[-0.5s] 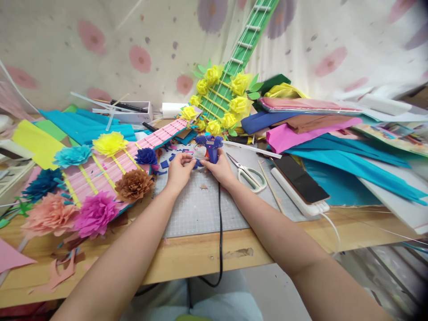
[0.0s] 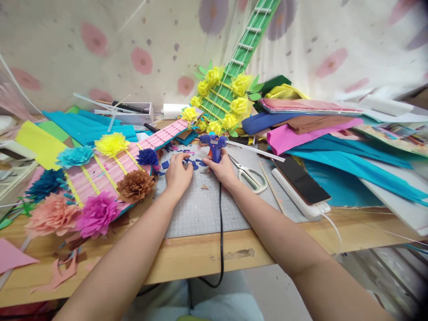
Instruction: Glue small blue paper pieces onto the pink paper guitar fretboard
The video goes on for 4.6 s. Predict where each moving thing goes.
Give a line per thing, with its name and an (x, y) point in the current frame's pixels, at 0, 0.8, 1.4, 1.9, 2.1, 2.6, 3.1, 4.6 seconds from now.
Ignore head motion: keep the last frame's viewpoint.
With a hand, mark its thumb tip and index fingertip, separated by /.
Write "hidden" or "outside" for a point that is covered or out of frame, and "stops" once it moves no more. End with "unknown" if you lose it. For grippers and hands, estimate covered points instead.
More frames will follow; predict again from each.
blue hot glue gun: (215, 145) (227, 141) (219, 154) (218, 155) (218, 155) (227, 149) stops
small blue paper piece: (186, 159) (185, 158) (186, 159) (187, 158) (187, 158) (189, 158) (181, 134) hidden
left hand: (190, 163)/(190, 158) (188, 159)/(187, 159) (188, 158)/(185, 158) (189, 158)/(185, 159) (189, 159)/(185, 159) (190, 159)/(185, 159) (183, 138)/(171, 130) (134, 163)/(128, 157)
right hand: (202, 158)/(213, 153) (216, 154)/(220, 147) (210, 159)/(218, 170) (209, 161)/(218, 171) (210, 160)/(218, 171) (217, 153)/(219, 162) stops

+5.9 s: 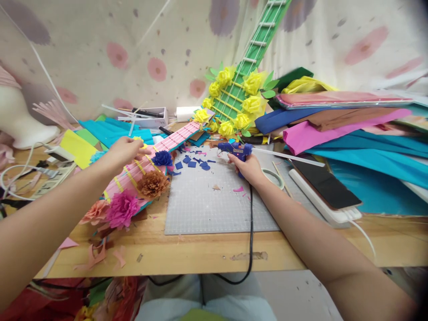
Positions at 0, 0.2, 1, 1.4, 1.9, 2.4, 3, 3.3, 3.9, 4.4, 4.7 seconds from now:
small blue paper piece: hidden hidden hidden hidden hidden hidden hidden (193, 162) (197, 162) (207, 160) (200, 159)

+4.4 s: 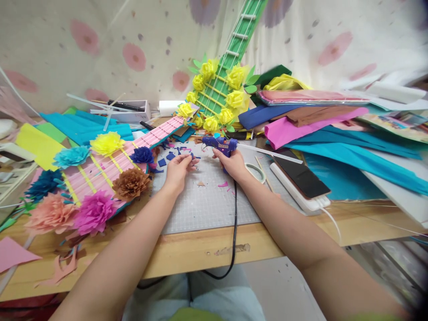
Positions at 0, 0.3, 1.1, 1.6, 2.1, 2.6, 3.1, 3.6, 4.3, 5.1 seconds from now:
blue hot glue gun: (224, 144) (223, 144) (223, 144) (218, 152) (216, 153) (217, 153) (222, 147) (218, 148) stops
small blue paper piece: (191, 157) (184, 156) (193, 158) (185, 156) (183, 156) (183, 156) (184, 157) (182, 156) (195, 158) (190, 166)
left hand: (189, 156)/(189, 156) (185, 154)/(190, 156) (193, 160)/(192, 158) (184, 156)/(183, 155) (184, 156)/(179, 154) (185, 157)/(180, 153) (186, 158)/(180, 154) (183, 155)/(176, 154) (191, 158)/(188, 157) (168, 132)/(157, 120)
right hand: (213, 149)/(214, 154) (213, 149)/(214, 154) (213, 149)/(214, 153) (207, 159)/(214, 165) (207, 160)/(213, 166) (207, 159)/(215, 166) (212, 150)/(217, 152) (209, 157)/(219, 150) (198, 161)/(201, 160) (189, 168)/(195, 168)

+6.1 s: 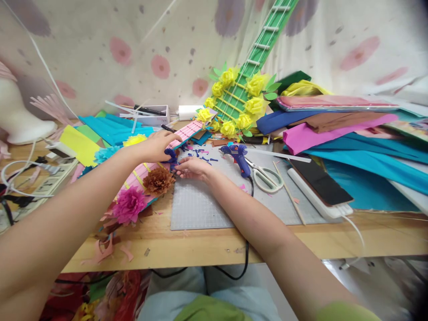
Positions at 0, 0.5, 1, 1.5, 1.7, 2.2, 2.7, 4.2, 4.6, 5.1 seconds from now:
blue hot glue gun: (237, 153) (237, 153) (237, 153) (237, 153) (237, 153) (237, 153) (237, 153) (237, 157) (235, 162) (233, 161)
left hand: (172, 157)/(181, 142) (169, 154)/(177, 140) (161, 153)/(168, 139) (161, 152)/(168, 140) (161, 151)/(168, 140) (162, 147)/(171, 138) (169, 144)/(176, 132) (205, 163)/(200, 156) stops
right hand: (172, 167)/(178, 163) (172, 167)/(174, 164) (174, 163)/(177, 161) (176, 166)/(180, 157) (172, 166)/(178, 156) (167, 164)/(174, 153) (169, 159)/(180, 150) (228, 163)/(229, 166) (227, 167)/(230, 173) (226, 167)/(231, 175)

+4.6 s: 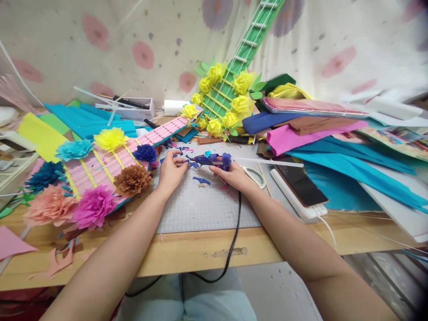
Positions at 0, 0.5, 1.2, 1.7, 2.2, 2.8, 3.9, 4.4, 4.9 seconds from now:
blue hot glue gun: (217, 161) (216, 161) (216, 160) (217, 160) (220, 148) (218, 151) stops
pink paper guitar with flowers: (106, 166) (106, 166) (106, 166) (106, 166) (106, 166) (106, 166) (106, 166) (97, 178) (96, 178)
small blue paper piece: (187, 161) (188, 161) (187, 161) (189, 161) (193, 159) (194, 162) (181, 164) (153, 169) (150, 168)
left hand: (188, 164)/(181, 154) (189, 163)/(180, 154) (189, 164)/(181, 154) (189, 164)/(182, 154) (192, 161)/(182, 153) (192, 160)/(181, 158) (132, 121)/(116, 101) (132, 154)/(132, 141) (128, 152)/(130, 141)
right hand: (209, 167)/(213, 173) (208, 167)/(213, 175) (208, 167)/(213, 173) (208, 166)/(215, 175) (211, 152)/(214, 154) (200, 169)/(206, 166) (180, 164)/(187, 158) (153, 170)/(152, 169) (149, 167)/(149, 166)

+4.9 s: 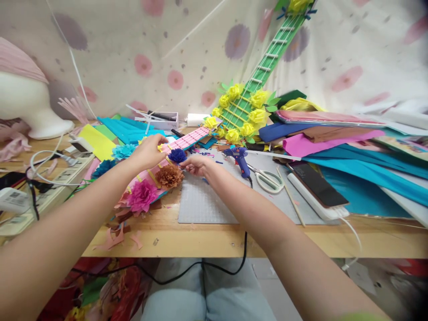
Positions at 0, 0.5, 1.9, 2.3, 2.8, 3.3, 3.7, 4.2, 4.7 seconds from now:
pink paper guitar with flowers: (147, 170) (147, 174) (148, 173) (147, 173) (140, 167) (142, 177) (146, 179) stops
left hand: (167, 153)/(168, 144) (172, 158)/(175, 146) (153, 157)/(149, 148) (152, 157)/(150, 147) (190, 153)/(190, 139) (187, 161)/(187, 151) (211, 159)/(211, 152) (216, 171)/(220, 163) (216, 166)/(218, 161)

